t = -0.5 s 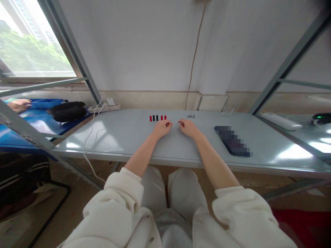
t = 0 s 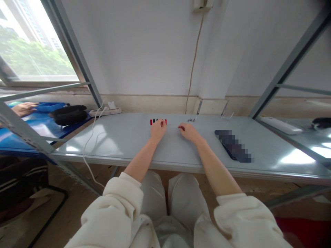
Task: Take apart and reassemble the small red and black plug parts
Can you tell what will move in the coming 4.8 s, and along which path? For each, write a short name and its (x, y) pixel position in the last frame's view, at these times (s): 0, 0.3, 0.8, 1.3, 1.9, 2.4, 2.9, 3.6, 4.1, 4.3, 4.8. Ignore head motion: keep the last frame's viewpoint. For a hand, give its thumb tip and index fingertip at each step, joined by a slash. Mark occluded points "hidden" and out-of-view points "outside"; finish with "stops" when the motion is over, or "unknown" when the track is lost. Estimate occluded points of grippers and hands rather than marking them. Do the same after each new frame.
small red plug: (166, 121) (166, 121) (169, 124) (172, 126) (172, 124) (174, 127) (175, 127) (180, 119) stops
left hand: (165, 122)/(164, 123) (168, 127)/(165, 117) (167, 127)/(166, 118) (171, 125)/(172, 124) (171, 122)/(170, 122) (174, 123)/(173, 126) (172, 124)/(173, 126) (175, 130)/(175, 132) (174, 130)/(175, 130) (168, 129)/(167, 119) (165, 127)/(161, 115)
right hand: (182, 129)/(178, 129) (180, 129)/(176, 129) (180, 130)/(176, 129) (176, 129)/(175, 127) (178, 125)/(178, 125) (174, 127)/(172, 128) (173, 129)/(175, 130) (180, 121)/(181, 122) (181, 123)/(182, 123) (181, 124)/(182, 123) (179, 121)/(181, 120)

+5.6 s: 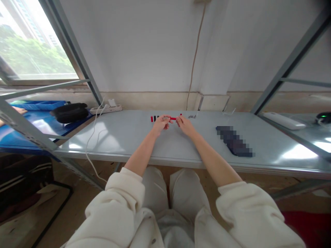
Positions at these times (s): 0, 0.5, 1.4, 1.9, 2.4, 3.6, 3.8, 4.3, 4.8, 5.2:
small red plug: (173, 118) (174, 119) (171, 121) (169, 127) (174, 122) (181, 119) stops
left hand: (171, 118)/(170, 117) (173, 116)/(172, 121) (174, 120)/(172, 120) (174, 120)/(172, 121) (172, 120)/(172, 121) (173, 127)/(174, 128) (173, 127)/(174, 128) (173, 127)/(174, 128) (162, 124)/(158, 114) (162, 120)/(163, 118)
right hand: (177, 117)/(176, 123) (177, 117)/(177, 123) (173, 122)/(174, 122) (173, 125)/(172, 124) (172, 124)/(173, 125) (181, 120)/(182, 121) (180, 120)/(182, 121) (183, 121)/(184, 122) (182, 122)/(186, 123) (178, 123)/(179, 125)

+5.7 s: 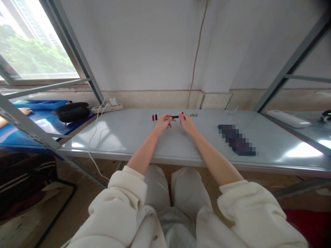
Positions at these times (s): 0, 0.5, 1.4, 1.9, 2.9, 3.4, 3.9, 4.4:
small black plug: (175, 117) (175, 117) (171, 116) (170, 116) (172, 121) (172, 120) (178, 121) (184, 121)
left hand: (173, 118)/(173, 116) (174, 117)/(173, 117) (167, 112)/(166, 121) (167, 113)/(168, 120) (172, 116)/(172, 122) (171, 116)/(173, 119) (173, 119)/(173, 120) (173, 123)/(174, 125)
right hand: (179, 113)/(179, 122) (179, 113)/(181, 122) (177, 114)/(178, 121) (175, 117)/(173, 117) (173, 121)/(173, 121) (172, 123)/(174, 123) (177, 124)/(178, 125) (184, 124)/(185, 124)

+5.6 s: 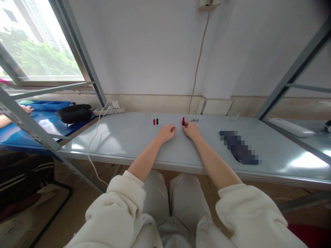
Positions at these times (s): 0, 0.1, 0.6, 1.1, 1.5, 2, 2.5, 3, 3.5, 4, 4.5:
small black plug: (157, 121) (157, 121) (157, 121) (157, 121) (165, 122) (174, 123) (173, 122) (172, 124) (173, 122) (172, 124) (182, 128)
left hand: (175, 129)/(176, 131) (175, 129)/(176, 131) (176, 130)/(176, 132) (162, 124)/(159, 116) (161, 125)/(157, 116) (171, 123)/(172, 122) (171, 121)/(172, 120) (170, 119)/(169, 124) (175, 122)/(175, 122) (176, 125)/(174, 125) (183, 132)/(182, 131)
right hand: (183, 126)/(184, 127) (183, 126)/(184, 126) (186, 127)/(188, 127) (185, 127)/(188, 128) (185, 129)/(192, 126) (178, 123)/(180, 128) (177, 122)/(177, 125) (177, 125)/(176, 124) (177, 125)/(177, 124) (190, 131)/(189, 131) (190, 130)/(189, 130)

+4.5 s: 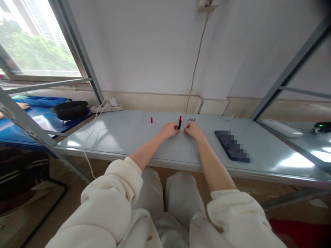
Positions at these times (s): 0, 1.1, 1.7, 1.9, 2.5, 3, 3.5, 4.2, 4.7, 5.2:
small red plug: (152, 120) (152, 120) (159, 121) (161, 122) (169, 123) (167, 121) (169, 120) (174, 125) (178, 128) (179, 127)
left hand: (179, 131)/(179, 130) (180, 128)/(177, 124) (155, 120)/(153, 113) (153, 120)/(154, 117) (169, 120)/(170, 124) (166, 117)/(168, 121) (167, 116)/(169, 120) (177, 125)/(176, 126) (179, 130)/(178, 131) (179, 130)/(179, 125)
right hand: (186, 129)/(186, 129) (186, 130)/(186, 129) (185, 131)/(188, 129) (185, 131)/(189, 129) (172, 125)/(172, 130) (174, 123)/(172, 120) (173, 125)/(172, 124) (187, 131)/(187, 130) (186, 132)/(186, 131) (184, 132)/(187, 130)

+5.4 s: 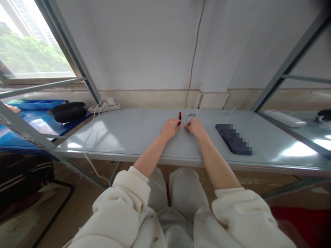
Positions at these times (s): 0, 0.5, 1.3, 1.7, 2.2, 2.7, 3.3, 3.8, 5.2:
small red plug: (179, 123) (176, 120) (176, 116) (175, 118) (177, 121) (178, 124) (176, 124) (154, 119) hidden
left hand: (180, 126)/(182, 122) (177, 122)/(177, 121) (174, 116)/(174, 114) (173, 117)/(173, 115) (174, 118)/(173, 117) (180, 124)/(179, 123) (181, 126)/(180, 126) (156, 121)/(156, 121) (159, 115)/(150, 107)
right hand: (185, 127)/(188, 125) (184, 124)/(185, 125) (181, 123)/(180, 123) (181, 126)/(180, 126) (181, 126)/(180, 127) (180, 127)/(180, 126) (180, 128)/(177, 124) (180, 127)/(178, 125) (187, 128)/(190, 125)

